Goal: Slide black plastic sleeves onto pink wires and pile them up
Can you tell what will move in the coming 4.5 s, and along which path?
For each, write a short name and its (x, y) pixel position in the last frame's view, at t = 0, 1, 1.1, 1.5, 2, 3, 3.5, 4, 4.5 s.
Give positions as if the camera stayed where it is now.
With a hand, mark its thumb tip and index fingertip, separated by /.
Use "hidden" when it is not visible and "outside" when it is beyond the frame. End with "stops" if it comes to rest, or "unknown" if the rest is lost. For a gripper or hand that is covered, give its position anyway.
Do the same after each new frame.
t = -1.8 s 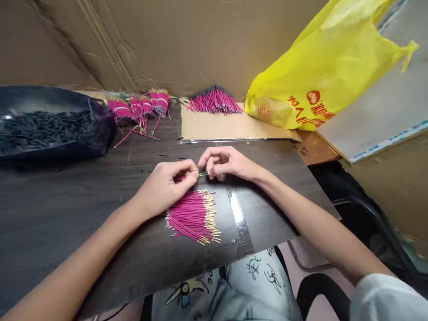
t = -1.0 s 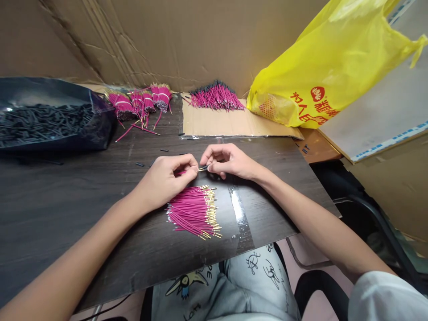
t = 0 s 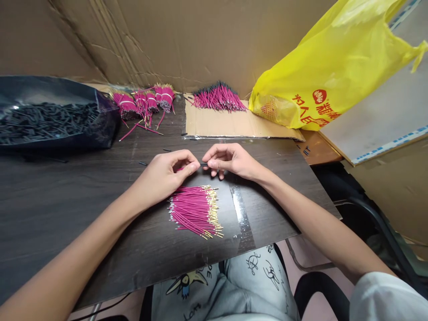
pink wires with gold tips: (185, 168) (187, 167) (186, 168) (188, 168) (193, 177) (188, 158) (208, 130) (239, 106) hidden
short black plastic sleeves: (204, 164) (202, 161) (202, 163) (201, 156) (202, 159) (183, 140) (204, 116) (232, 96) hidden
left hand: (201, 166)/(195, 172) (205, 169)/(197, 172) (204, 168)/(197, 173) (204, 160)/(197, 168) (203, 164)/(197, 174) (187, 146)/(191, 153) (181, 147)/(188, 141) (178, 155)/(188, 158) (168, 152)/(179, 155)
right hand: (205, 166)/(204, 164) (203, 162)/(203, 163) (203, 163)/(202, 163) (206, 161)/(200, 158) (201, 166)/(204, 161) (183, 162)/(190, 165) (204, 133)/(208, 141) (230, 94)/(238, 98) (228, 96)/(235, 96)

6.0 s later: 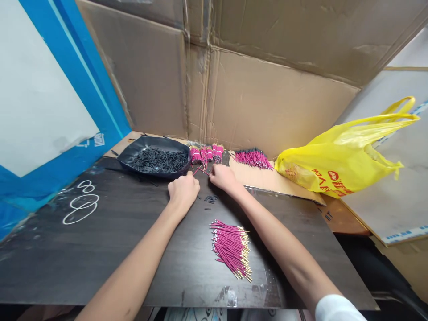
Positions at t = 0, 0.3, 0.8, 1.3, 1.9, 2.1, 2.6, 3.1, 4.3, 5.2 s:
pink wire with gold tip: hidden hidden (211, 184) (213, 187) (239, 185) (235, 187) (229, 187) (227, 189) (228, 189) (216, 179)
pink wire with gold tip: hidden hidden (204, 173) (204, 175) (203, 180) (205, 182) (216, 181) (221, 186) (225, 187) (216, 178)
left hand: (193, 180)/(191, 180) (203, 182)/(205, 183) (206, 180)/(207, 180) (204, 179)/(206, 177) (204, 184)/(205, 176) (204, 184)/(208, 178) (216, 186)/(224, 184) (221, 194)/(231, 191) (234, 191)/(232, 192) (220, 180)/(220, 182)
right hand: (213, 173)/(213, 174) (214, 175)/(213, 175) (219, 185)/(219, 185) (221, 190)/(222, 190) (249, 191)/(247, 189) (245, 192)/(243, 190) (239, 191)/(236, 185) (238, 191)/(236, 193) (238, 191)/(238, 193) (237, 186)/(235, 183)

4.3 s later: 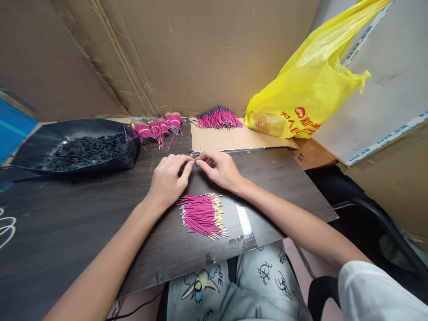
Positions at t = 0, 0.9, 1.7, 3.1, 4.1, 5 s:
pink wire with gold tip: (189, 163) (172, 156) (174, 159) (190, 176) stops
pink wire with gold tip: (188, 162) (171, 155) (174, 158) (190, 175) stops
left hand: (192, 164)/(193, 165) (174, 157)/(177, 158) (176, 158)/(180, 161) (199, 175)/(202, 176) stops
right hand: (198, 163)/(199, 165) (202, 157)/(201, 155) (194, 153)/(190, 153) (211, 171)/(213, 167) (206, 179)/(209, 172) (207, 178)/(210, 168)

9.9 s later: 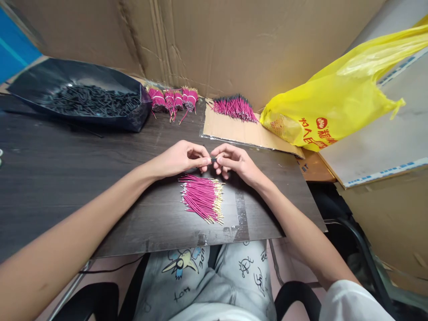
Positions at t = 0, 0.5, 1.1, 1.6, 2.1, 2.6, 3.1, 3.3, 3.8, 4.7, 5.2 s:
pink wire with gold tip: (197, 160) (199, 160) (197, 158) (198, 156) (199, 156) (199, 156) (201, 169) stops
pink wire with gold tip: (197, 158) (199, 158) (197, 157) (198, 154) (199, 154) (199, 155) (201, 167) stops
short black plastic sleeves: (214, 160) (215, 159) (215, 159) (216, 158) (216, 158) (216, 158) (216, 172) (216, 174) (213, 176) stops
left hand: (214, 163)/(209, 169) (214, 160)/(212, 167) (214, 163)/(210, 168) (215, 162)/(210, 167) (216, 161)/(210, 168) (215, 161)/(211, 167) (214, 172)/(212, 174) (214, 174)/(211, 175) (212, 176)/(207, 178) stops
right hand: (216, 161)/(213, 156) (219, 160)/(217, 157) (217, 159)/(213, 155) (218, 157)/(213, 153) (217, 158)/(212, 154) (218, 158)/(213, 157) (220, 175)/(218, 173) stops

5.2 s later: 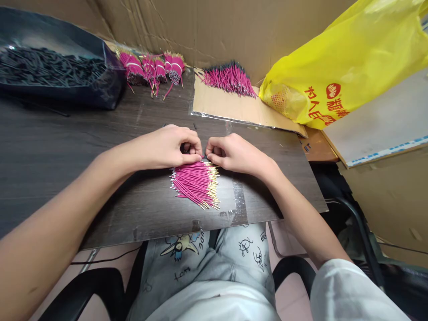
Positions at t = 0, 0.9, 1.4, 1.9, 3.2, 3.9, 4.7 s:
pink wire with gold tip: (189, 155) (190, 147) (196, 129) (196, 123) (191, 132) (185, 131) (206, 137)
pink wire with gold tip: (189, 153) (190, 146) (195, 127) (195, 123) (190, 130) (185, 129) (206, 136)
short black plastic sleeves: (205, 159) (208, 151) (202, 115) (196, 104) (204, 125) (199, 129) (199, 126)
left hand: (200, 159)/(197, 160) (206, 151)/(202, 155) (205, 121)/(205, 129) (204, 113)/(205, 119) (206, 127)/(207, 122) (203, 122)/(198, 125) (202, 119)/(206, 130)
right hand: (213, 158)/(211, 159) (214, 154)/(214, 156) (196, 140)/(200, 139) (195, 133)/(194, 141) (205, 133)/(204, 142) (199, 133)/(199, 145) (203, 134)/(203, 144)

